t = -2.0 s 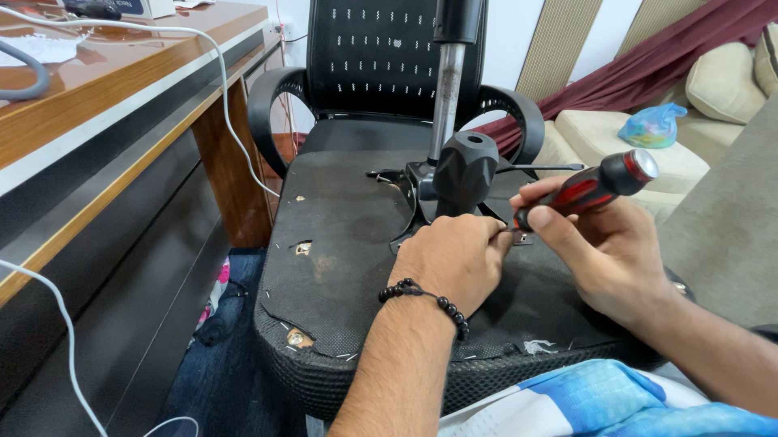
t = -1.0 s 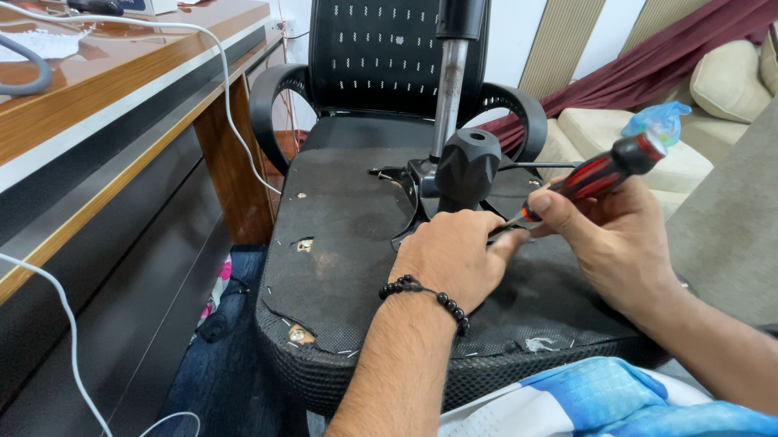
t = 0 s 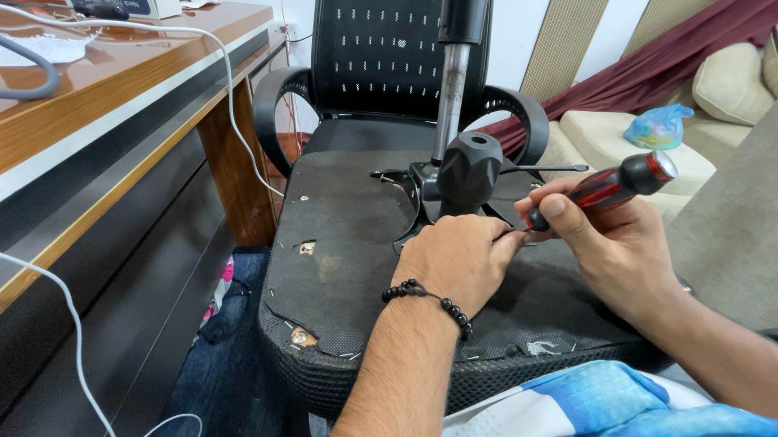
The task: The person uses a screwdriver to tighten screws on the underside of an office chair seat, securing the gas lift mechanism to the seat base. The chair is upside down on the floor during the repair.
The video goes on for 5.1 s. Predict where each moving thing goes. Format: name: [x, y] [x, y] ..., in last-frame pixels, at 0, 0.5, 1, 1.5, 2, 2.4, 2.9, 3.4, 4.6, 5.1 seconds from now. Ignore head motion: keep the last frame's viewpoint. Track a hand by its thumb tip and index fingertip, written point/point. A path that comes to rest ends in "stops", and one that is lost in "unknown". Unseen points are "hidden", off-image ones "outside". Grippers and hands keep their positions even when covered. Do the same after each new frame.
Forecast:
red and black screwdriver: [592, 194] [574, 187] [589, 189] [580, 170] [576, 164] [579, 179] [589, 192] [593, 196] [589, 187] [584, 186]
left hand: [520, 237]/[506, 244] [511, 230]/[497, 245] [515, 232]/[503, 238] [514, 227]/[501, 238] [510, 219]/[499, 235] [512, 227]/[503, 240] [509, 235]/[503, 240] [510, 231]/[504, 243] stops
right hand: [553, 201]/[532, 194] [556, 215]/[544, 177] [560, 217]/[552, 180] [559, 200]/[551, 175] [561, 201]/[547, 174] [556, 214]/[543, 180] [563, 215]/[542, 177] [565, 216]/[546, 190] [547, 209]/[539, 187] [561, 215]/[540, 191]

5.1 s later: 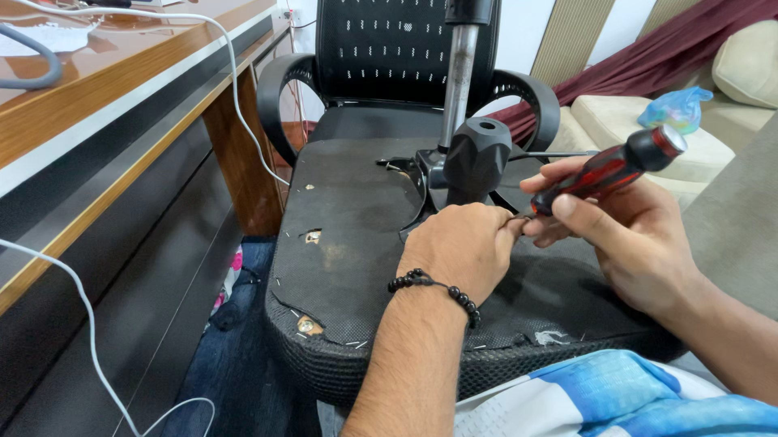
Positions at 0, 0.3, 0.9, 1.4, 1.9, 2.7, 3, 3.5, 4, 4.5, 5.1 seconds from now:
red and black screwdriver: [596, 176] [602, 181] [595, 181] [588, 180] [599, 181] [588, 170] [592, 185] [587, 173] [589, 171] [589, 177] [578, 163]
right hand: [571, 207]/[549, 182] [553, 198]/[545, 186] [573, 209]/[551, 175] [572, 217]/[553, 180] [567, 206]/[553, 182] [580, 212]/[564, 171] [561, 207]/[551, 179] [569, 211]/[557, 169] [568, 204]/[554, 172] [568, 210]/[548, 168] [569, 202]/[552, 164]

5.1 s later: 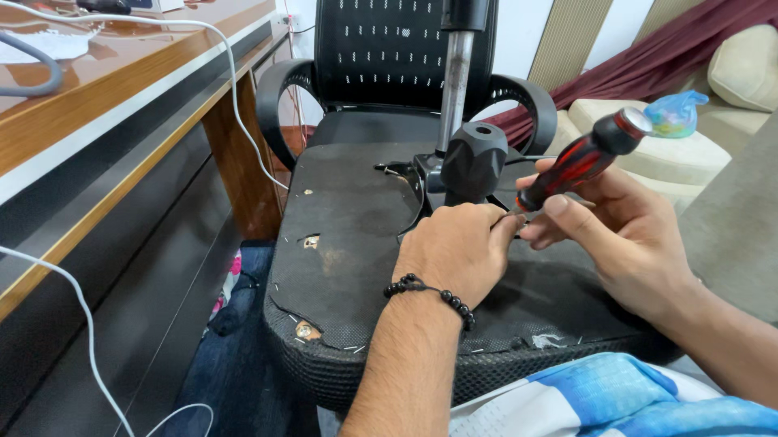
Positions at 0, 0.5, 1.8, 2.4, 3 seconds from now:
red and black screwdriver: [571, 168] [577, 172] [589, 186] [585, 180] [586, 192]
right hand: [563, 205]/[546, 169] [547, 204]/[550, 176] [546, 207]/[539, 192] [578, 201]/[553, 173] [559, 214]/[537, 182]

